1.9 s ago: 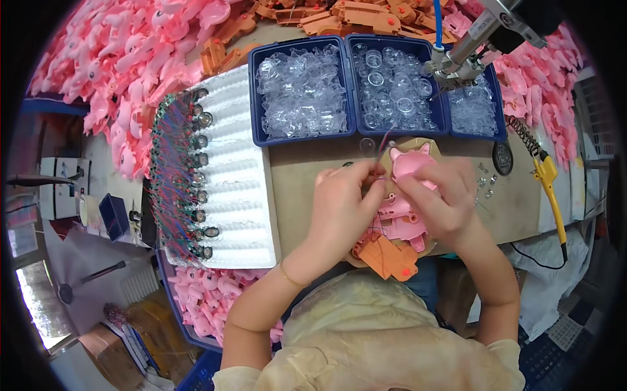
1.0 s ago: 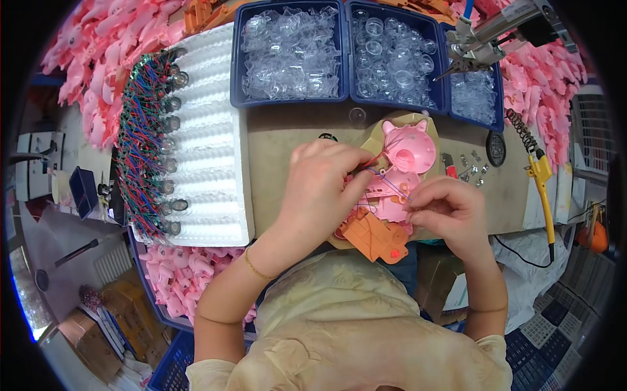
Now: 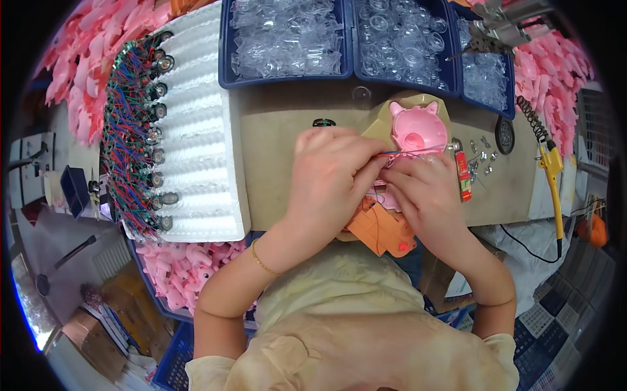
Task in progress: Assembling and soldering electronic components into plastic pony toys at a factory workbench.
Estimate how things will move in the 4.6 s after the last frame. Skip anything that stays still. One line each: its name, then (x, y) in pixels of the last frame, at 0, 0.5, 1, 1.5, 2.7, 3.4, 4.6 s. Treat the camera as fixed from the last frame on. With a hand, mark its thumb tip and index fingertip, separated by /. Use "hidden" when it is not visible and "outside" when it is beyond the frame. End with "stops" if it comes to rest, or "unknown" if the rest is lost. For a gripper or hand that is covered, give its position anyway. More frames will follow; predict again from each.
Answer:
orange plastic gearbox module: (380, 229) (380, 229) (380, 229) (380, 229) (384, 191) (392, 190) (392, 190)
colored wire harness with LEDs: (386, 156) (390, 155) (384, 156) (369, 144) (358, 143) (357, 141) (372, 170)
left hand: (379, 161)/(379, 149) (382, 162)/(381, 150) (376, 162)/(379, 152) (373, 150)/(368, 140) (333, 227)/(349, 200) (367, 181)/(358, 157) (368, 177)/(369, 167)
right hand: (393, 191)/(389, 177) (393, 187)/(389, 173) (397, 184)/(394, 174) (393, 244)/(408, 209) (413, 222)/(409, 168) (397, 144)/(394, 119) (369, 148)/(362, 135)

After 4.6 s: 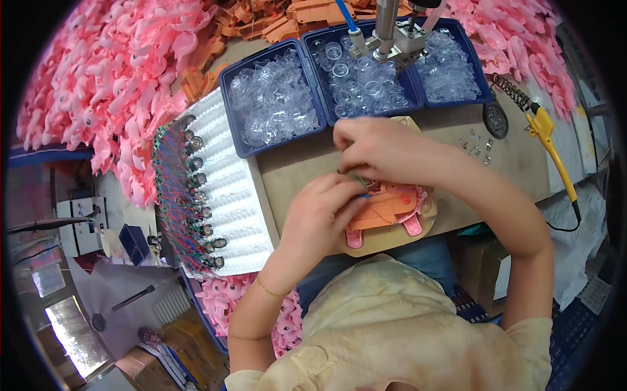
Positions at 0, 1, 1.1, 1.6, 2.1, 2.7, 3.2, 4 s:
colored wire harness with LEDs: (365, 194) (379, 200) (378, 202) (375, 190) (374, 190) (378, 203) (399, 197) (375, 198)
left hand: (361, 200)/(359, 192) (360, 210)/(368, 197) (360, 211)/(370, 199) (365, 197)/(364, 190) (361, 192)/(363, 192) (367, 236)/(369, 210) (403, 219)/(404, 197) (374, 231)/(384, 213)
right hand: (358, 176)/(349, 168) (406, 174)/(398, 159) (400, 170)/(395, 154) (401, 163)/(400, 155) (391, 242)/(379, 227) (424, 204)/(414, 178) (433, 228)/(434, 215) (436, 227)/(443, 221)

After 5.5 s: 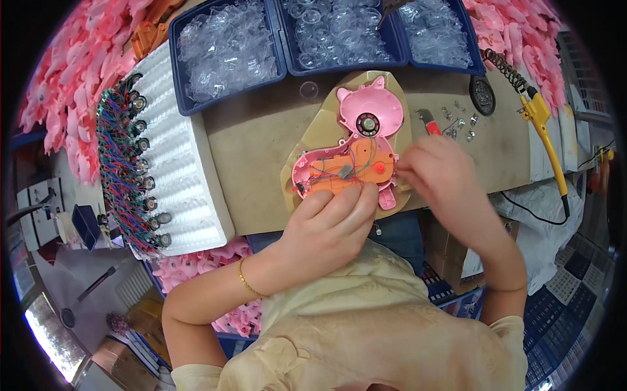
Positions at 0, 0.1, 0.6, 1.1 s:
colored wire harness with LEDs: (346, 171) (346, 172) (350, 171) (359, 172)
left hand: (354, 220)/(372, 196) (356, 221)/(372, 198) (360, 219)/(373, 198) (354, 242)/(382, 205)
right hand: (407, 172)/(410, 164) (402, 177)/(408, 165) (406, 174)/(413, 167) (333, 31)/(331, 34)

